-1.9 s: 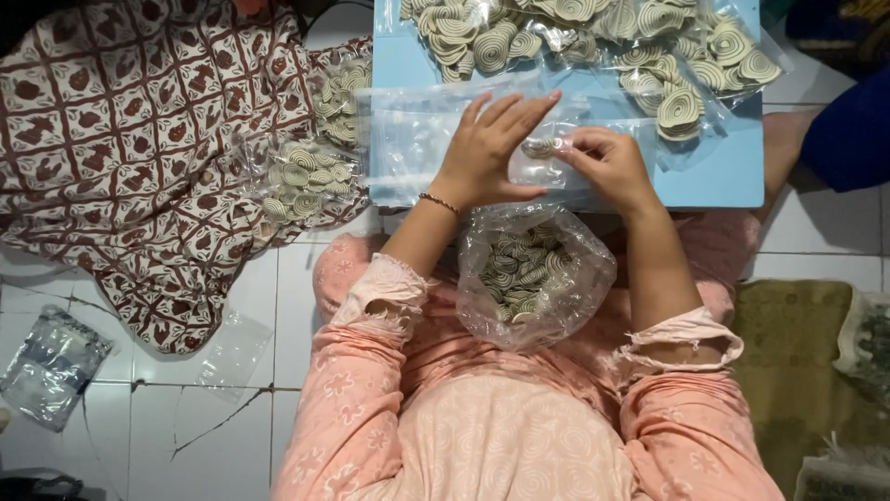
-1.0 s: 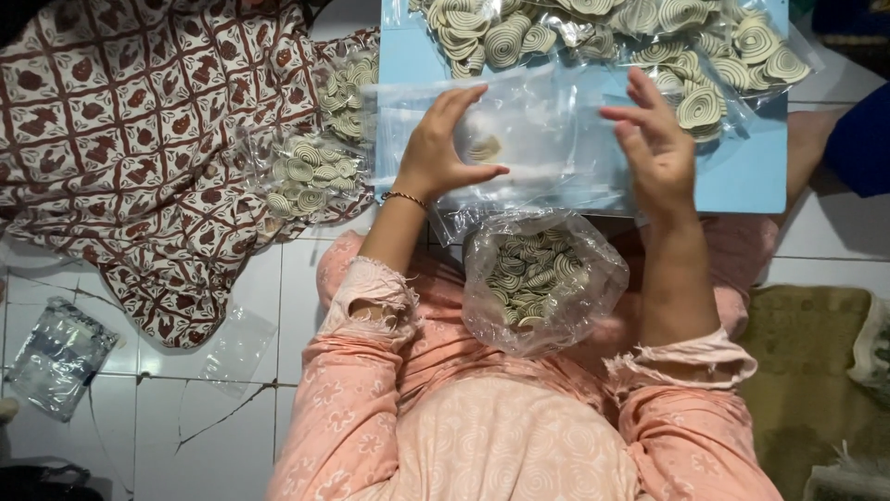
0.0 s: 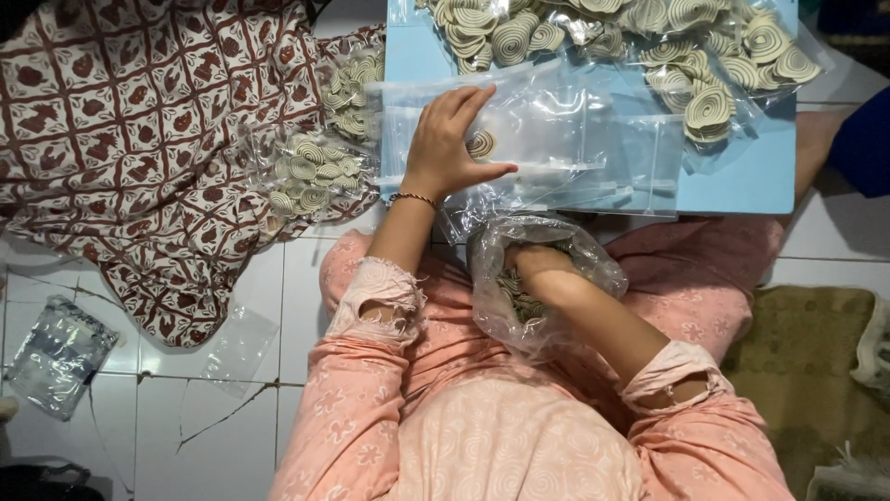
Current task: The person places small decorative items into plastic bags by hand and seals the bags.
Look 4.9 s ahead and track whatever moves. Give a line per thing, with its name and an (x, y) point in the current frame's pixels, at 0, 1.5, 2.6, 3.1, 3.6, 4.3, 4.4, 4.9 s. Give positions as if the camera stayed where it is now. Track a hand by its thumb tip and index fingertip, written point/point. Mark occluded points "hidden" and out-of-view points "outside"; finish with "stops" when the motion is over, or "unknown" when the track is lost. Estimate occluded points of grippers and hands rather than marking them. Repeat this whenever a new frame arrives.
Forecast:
clear plastic zip pouch: (526, 128) (541, 135) (536, 144) (540, 138) (538, 118) (534, 116) (538, 117) (540, 121)
spiral-striped chip: (480, 143) (486, 150) (480, 150) (491, 143) (489, 99) (486, 101) (491, 98) (484, 118)
spiral-striped chip: hidden (608, 138) (540, 151) (554, 144) (514, 110) (508, 122) (512, 118) (511, 130)
left hand: (516, 168)/(493, 89) (520, 179)/(506, 92) (520, 160)/(511, 91) (518, 148)/(489, 68) (485, 122)/(475, 81) (484, 128)/(477, 112) (481, 125)/(476, 121) (493, 148)/(477, 92)
right hand: (529, 287)/(511, 267) (617, 147)/(623, 122) (571, 157)/(581, 167) (590, 143)/(594, 123) (591, 131)/(591, 123) (568, 166)/(587, 127) stops

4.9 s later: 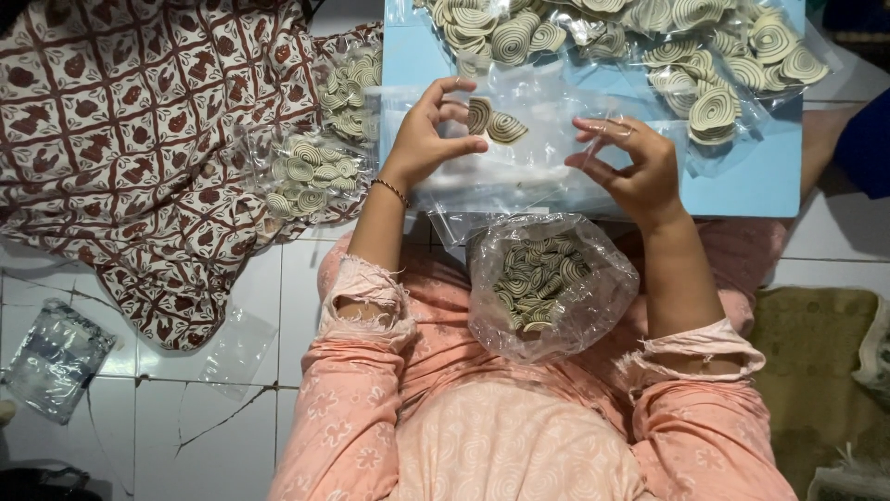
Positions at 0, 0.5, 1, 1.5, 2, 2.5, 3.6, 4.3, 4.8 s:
clear plastic zip pouch: (535, 118) (534, 116) (522, 78) (529, 73) (542, 103) (530, 104) (531, 102) (509, 49) (509, 69)
spiral-striped chip: (478, 116) (480, 112) (459, 98) (460, 92) (465, 97) (474, 87) (482, 101) (447, 94) (456, 106)
spiral-striped chip: (506, 128) (511, 129) (494, 97) (496, 93) (499, 101) (513, 123) (515, 112) (483, 89) (499, 104)
left hand: (488, 147)/(472, 89) (488, 137)/(480, 118) (471, 123)/(468, 115) (468, 124)/(478, 109) (478, 114)/(479, 112) (473, 114)/(474, 121) (473, 121)/(478, 114) (453, 107)/(451, 93) (462, 120)/(464, 105)
right hand: (569, 164)/(578, 124) (591, 138)/(592, 133) (591, 156)/(601, 78) (571, 99)/(603, 50) (598, 107)/(624, 100) (561, 134)/(559, 143) (556, 122)/(557, 120) (569, 66)/(608, 3) (509, 105)/(505, 99)

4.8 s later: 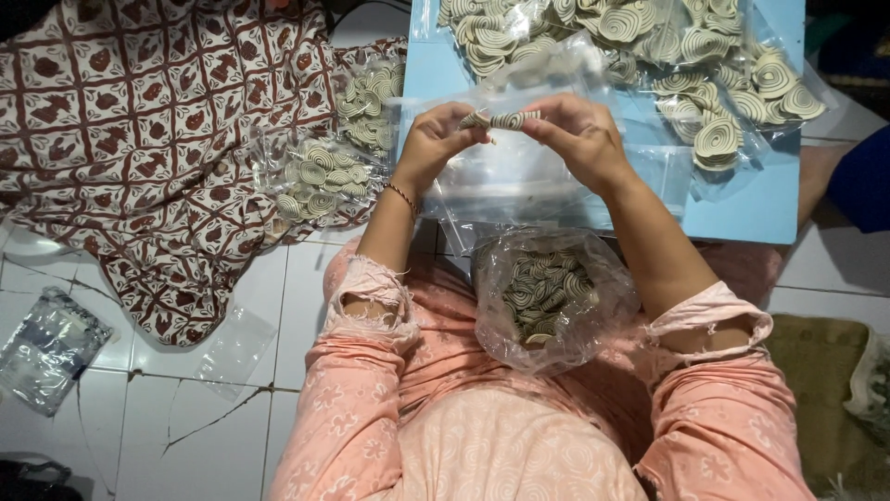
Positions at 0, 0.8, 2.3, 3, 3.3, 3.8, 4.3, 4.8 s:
clear plastic zip pouch: (528, 89) (527, 86) (531, 97) (531, 125) (538, 126) stops
spiral-striped chip: (517, 121) (508, 130) (505, 130) (502, 136) (511, 138) (515, 127) stops
left hand: (481, 134)/(483, 120) (486, 133)/(486, 119) (483, 135)/(483, 108) (483, 131)/(475, 75) (491, 132)/(478, 69) (488, 128)/(456, 63) (487, 131)/(477, 89) (491, 131)/(482, 94)
right hand: (527, 123)/(523, 117) (520, 128)/(523, 110) (531, 140)/(530, 108) (609, 119)/(607, 107) (600, 131)/(606, 114) (613, 128)/(614, 114) (616, 126)/(614, 114) (598, 130)/(611, 120)

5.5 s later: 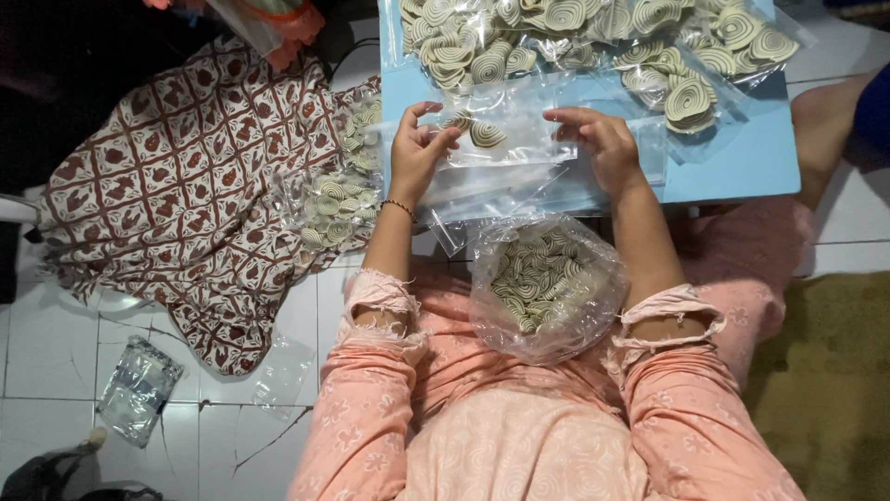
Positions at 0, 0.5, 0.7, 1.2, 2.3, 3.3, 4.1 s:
clear plastic zip pouch: (508, 122) (506, 124) (508, 128) (497, 132) (524, 85) (554, 167) (550, 120)
spiral-striped chip: (459, 125) (456, 120) (458, 123) (452, 126) (478, 97) (509, 223) (508, 188)
spiral-striped chip: (487, 135) (484, 135) (493, 146) (469, 147) (499, 117) (534, 215) (534, 187)
left hand: (459, 133)/(438, 108) (462, 137)/(443, 104) (462, 141)/(449, 121) (447, 139)/(446, 130) (476, 165)/(476, 158) (534, 197)/(521, 188) (520, 209)/(514, 155)
right hand: (583, 131)/(551, 113) (549, 138)/(547, 120) (535, 147)/(531, 126) (525, 159)/(510, 116) (582, 90)/(574, 86) (581, 96)/(557, 92) (524, 164)/(520, 154)

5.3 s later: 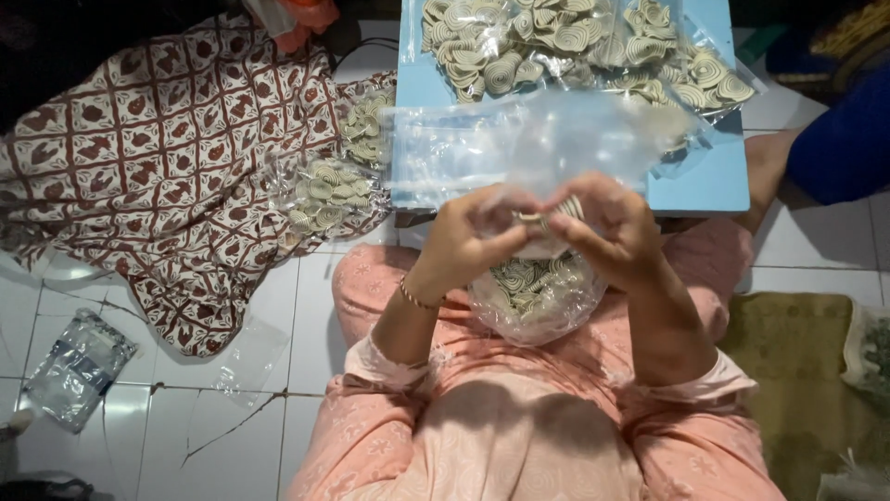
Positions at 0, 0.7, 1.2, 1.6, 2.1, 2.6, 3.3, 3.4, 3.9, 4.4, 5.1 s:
clear plastic zip pouch: (577, 160) (589, 206) (623, 187) (621, 203) (659, 201) (627, 246) (608, 217) (595, 215) (576, 220) (588, 225) (600, 211)
spiral-striped chip: (528, 218) (546, 260) (556, 264) (551, 245) (558, 228) (565, 237) (527, 229) (510, 223) (498, 224) (508, 227) (522, 241)
spiral-striped chip: (567, 212) (577, 256) (605, 244) (600, 249) (598, 255) (569, 259) (546, 251) (534, 247) (529, 242) (535, 256) (566, 251)
left hand: (528, 239)/(537, 214) (552, 279)/(548, 231) (563, 283)/(543, 191) (556, 265)/(542, 233) (541, 250)/(522, 228) (543, 259)/(539, 228) (544, 264)/(542, 231) (537, 262)/(530, 225) (521, 248)/(512, 225) (508, 245)/(521, 231) (523, 261)/(521, 241)
right hand: (548, 221)/(542, 201) (537, 282)/(556, 233) (589, 256)/(602, 214) (578, 256)/(578, 238) (621, 257)/(613, 231) (598, 261)/(601, 252) (613, 243)/(728, 198) (654, 238)/(743, 213) (658, 227)/(682, 236) (687, 226)/(709, 242) (668, 181)/(718, 182)

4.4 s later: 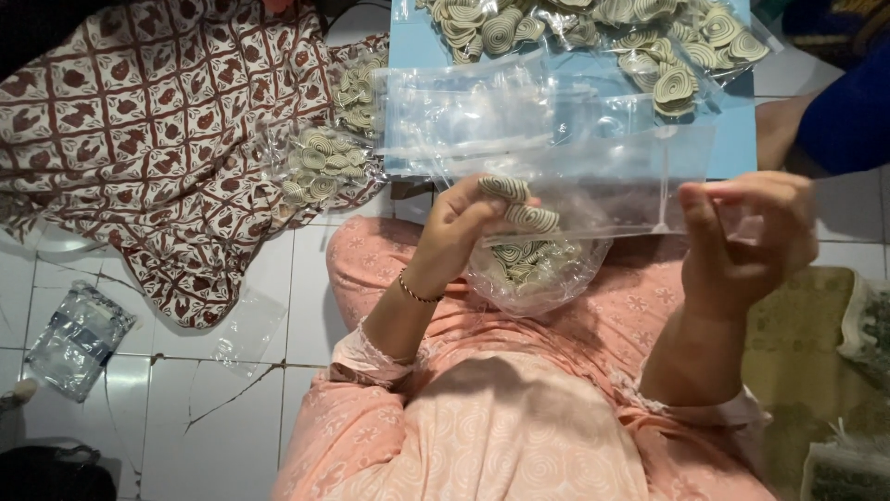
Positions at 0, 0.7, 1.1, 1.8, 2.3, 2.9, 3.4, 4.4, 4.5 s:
clear plastic zip pouch: (587, 184) (600, 167) (580, 164) (572, 168) (572, 169) (586, 182) (578, 173) (567, 194) (557, 201)
spiral-striped chip: (503, 188) (518, 202) (502, 183) (493, 186) (485, 183) (495, 201) (492, 195) (505, 205) (506, 206)
spiral-striped chip: (531, 218) (564, 212) (553, 189) (548, 199) (548, 200) (540, 218) (535, 219) (520, 223) (506, 231)
left hand: (503, 206)/(517, 192) (519, 223)/(517, 202) (509, 205)/(502, 189) (517, 214)/(508, 182) (516, 206)/(512, 174) (502, 214)/(534, 174) (510, 210)/(525, 161) (488, 204)/(509, 200) (491, 205)/(505, 197)
right hand: (692, 182)/(715, 200) (673, 132)/(728, 131) (652, 182)/(673, 161) (655, 178)/(659, 184) (639, 220)/(597, 173) (632, 225)/(573, 209) (603, 211)/(576, 197) (599, 209)/(549, 212) (595, 221)/(551, 221)

